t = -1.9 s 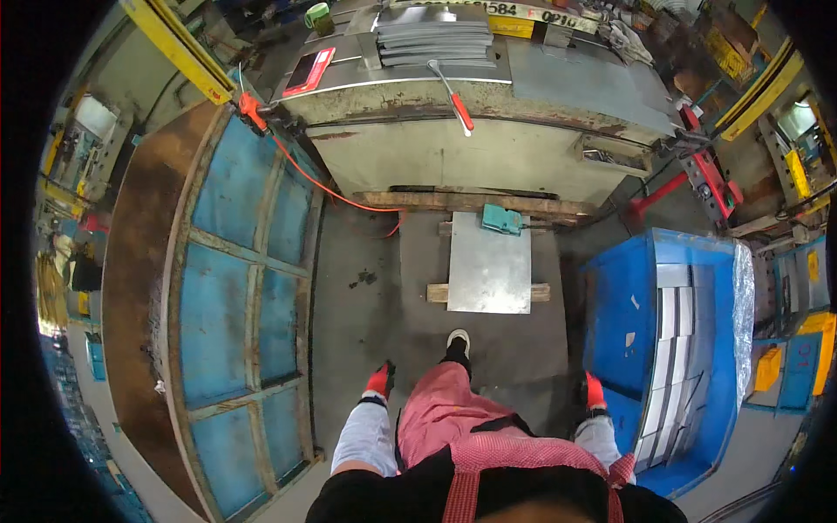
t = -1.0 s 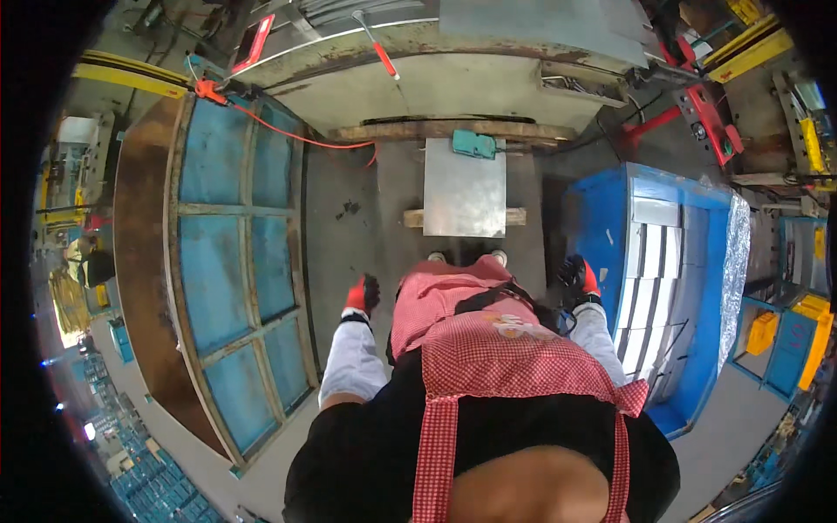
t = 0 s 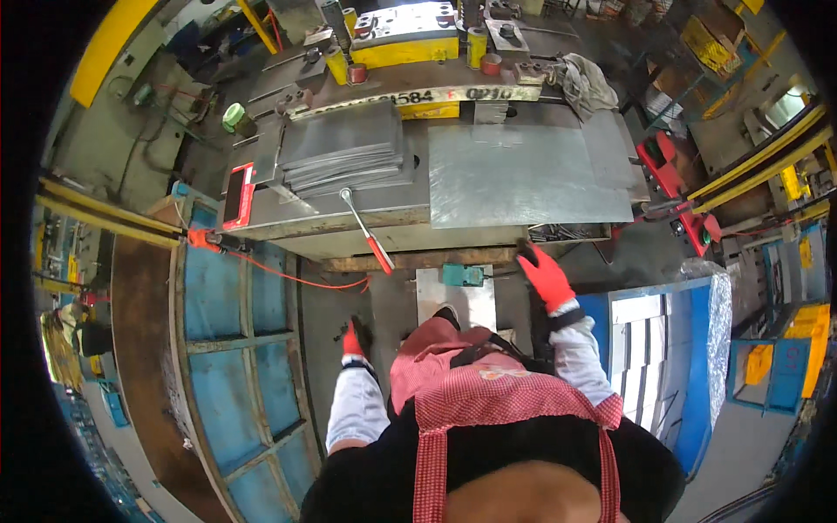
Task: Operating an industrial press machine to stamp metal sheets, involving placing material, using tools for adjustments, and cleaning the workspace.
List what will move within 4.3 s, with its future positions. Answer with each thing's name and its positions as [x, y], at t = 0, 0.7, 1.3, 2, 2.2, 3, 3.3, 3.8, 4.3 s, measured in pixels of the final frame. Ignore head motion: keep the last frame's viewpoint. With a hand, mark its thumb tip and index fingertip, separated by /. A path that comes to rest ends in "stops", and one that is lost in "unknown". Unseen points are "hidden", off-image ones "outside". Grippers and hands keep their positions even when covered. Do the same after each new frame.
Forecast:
red-handled metal pickup tool: [368, 233] [369, 220] [369, 204] [391, 180] [394, 154] [416, 121] [457, 118] [444, 61] [438, 60]
rectangular metal sheet: [340, 131] [340, 131] [340, 131] [340, 131] [340, 131] [341, 142] [377, 97] [415, 48] [407, 40]
left hand: [347, 321]/[359, 321] [376, 213]/[385, 218] [393, 221]/[398, 206] [432, 207]/[417, 179] [416, 207]/[414, 176] [359, 163]/[358, 156] [374, 127]/[379, 116] [397, 55]/[397, 63] [394, 70]/[415, 70]
right hand: [521, 259]/[527, 243] [474, 240]/[472, 223] [427, 262]/[416, 214] [440, 220]/[431, 176] [432, 198]/[430, 175] [453, 163]/[448, 155] [486, 179]/[475, 157] [474, 115]/[471, 109] [470, 110]/[469, 109]

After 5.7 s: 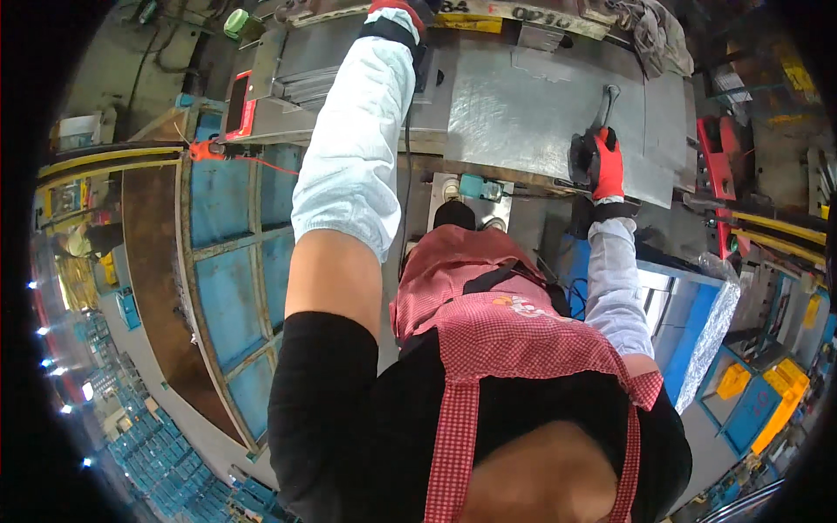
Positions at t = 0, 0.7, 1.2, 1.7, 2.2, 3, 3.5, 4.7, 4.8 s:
right hand: [594, 133]/[593, 130] [594, 130]/[593, 134] [592, 131]/[601, 127] [593, 134]/[615, 128] [594, 137]/[613, 129] [580, 137]/[605, 126] stops

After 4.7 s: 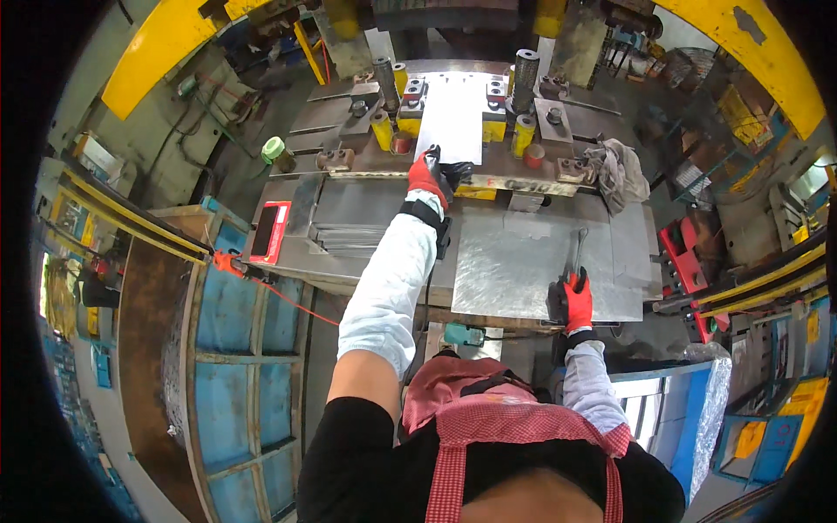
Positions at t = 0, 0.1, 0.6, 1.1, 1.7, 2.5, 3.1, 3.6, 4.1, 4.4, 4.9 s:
red-handled metal pickup tool: [575, 265] [581, 264] [581, 289] [554, 297] [487, 123] [542, 257] [574, 284] [579, 279] stops
left hand: [435, 145]/[447, 145] [437, 143]/[449, 143] [433, 150]/[449, 150] [430, 141]/[446, 140] [431, 147]/[448, 147] [437, 149]/[452, 149] [436, 117]/[456, 119] [411, 298]/[398, 278] [417, 299]/[408, 272] stops
right hand: [565, 283]/[583, 268] [567, 282]/[583, 268] [577, 308]/[578, 300] [550, 326]/[553, 310] [490, 148]/[485, 142] [541, 277]/[540, 274] [567, 305]/[565, 307] [567, 296]/[571, 291] [566, 296]/[569, 291] [565, 296]/[570, 284] [565, 297]/[573, 282]

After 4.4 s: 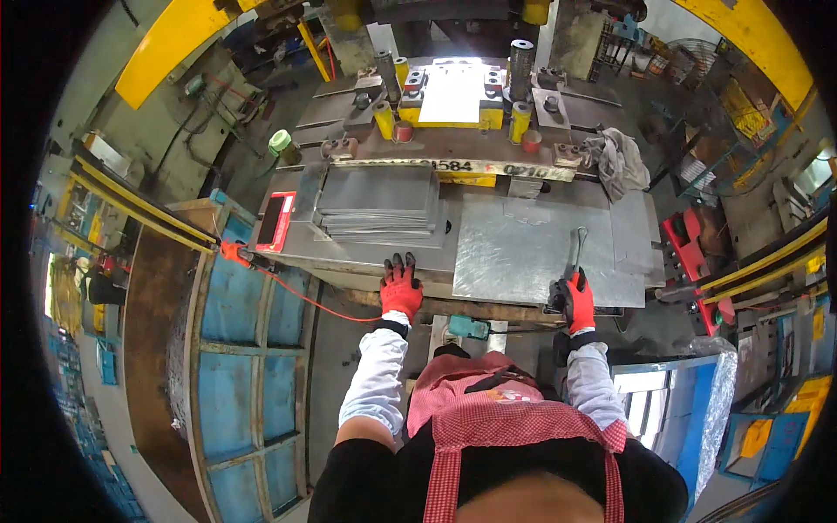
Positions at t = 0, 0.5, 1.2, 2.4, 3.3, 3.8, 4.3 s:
red-handled metal pickup tool: [577, 263] [578, 263] [572, 259] [549, 234] [569, 257] [545, 223] [490, 209]
rectangular metal sheet: [452, 90] [452, 90] [452, 90] [452, 90] [452, 88] [415, 177] [436, 186]
left hand: [420, 285]/[410, 256] [418, 284]/[410, 256] [413, 283]/[407, 258] [425, 190]/[436, 191] [449, 124]/[466, 127] [381, 152]/[386, 143] [380, 131]/[400, 126]
right hand: [565, 281]/[570, 269] [565, 282]/[573, 268] [561, 283]/[573, 268] [550, 263]/[552, 248] [562, 274]/[564, 275] [544, 261]/[555, 222] [504, 242]/[501, 211]

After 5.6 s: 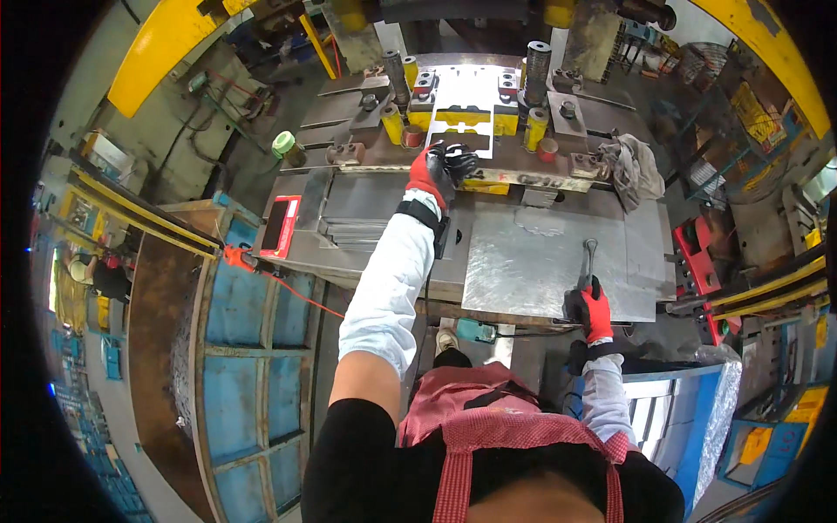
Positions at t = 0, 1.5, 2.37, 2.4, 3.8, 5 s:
red-handled metal pickup tool: [590, 275] [589, 273] [532, 154] [515, 137] [547, 236] [477, 227]
rectangular metal sheet: [463, 111] [462, 112] [466, 109] [459, 111] [252, 356] hidden
rectangular metal sheet: [366, 195] [366, 195] [366, 195] [366, 195] [366, 195] [385, 204]
left hand: [441, 143]/[458, 143] [438, 141]/[456, 142] [441, 144]/[459, 143] [438, 146]/[459, 144] [240, 396]/[248, 379] [396, 225]/[407, 225]
right hand: [579, 291]/[581, 285] [581, 287]/[583, 280] [536, 187]/[535, 179] [523, 166]/[522, 163] [551, 260]/[549, 245] [499, 261]/[498, 231]

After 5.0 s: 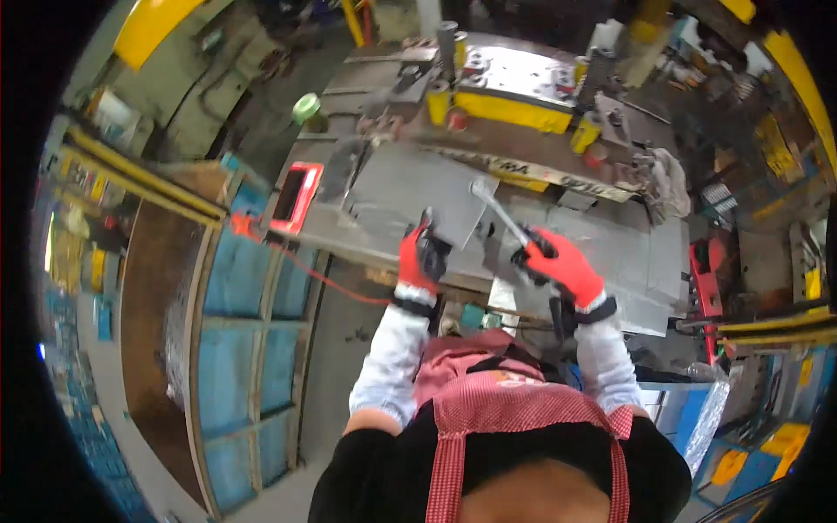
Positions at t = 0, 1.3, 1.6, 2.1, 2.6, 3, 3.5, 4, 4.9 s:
red-handled metal pickup tool: [514, 228] [564, 182] [595, 206] [593, 246] [617, 282] [606, 283] [606, 283] [606, 283] hidden
rectangular metal sheet: [421, 194] [520, 104] [522, 102] [527, 102] [525, 102] [526, 102] [524, 104] [537, 121] [555, 219]
grey cloth rag: [664, 183] [664, 183] [664, 183] [664, 183] [664, 183] [664, 183] [659, 178] [717, 182] [608, 256]
left hand: [426, 215]/[438, 216] [487, 130]/[514, 141] [492, 132]/[510, 134] [492, 130]/[509, 132] [493, 128]/[509, 131] [484, 128]/[498, 128] [470, 115]/[494, 115] [492, 149]/[505, 142] [506, 280]/[512, 263]
right hand: [532, 264]/[532, 232] [575, 215]/[564, 216] [586, 236]/[580, 226] [585, 275]/[588, 249] [605, 300]/[613, 285] [638, 255]/[659, 238] [654, 197]/[671, 198] [754, 202]/[760, 194] [638, 228]/[643, 203]

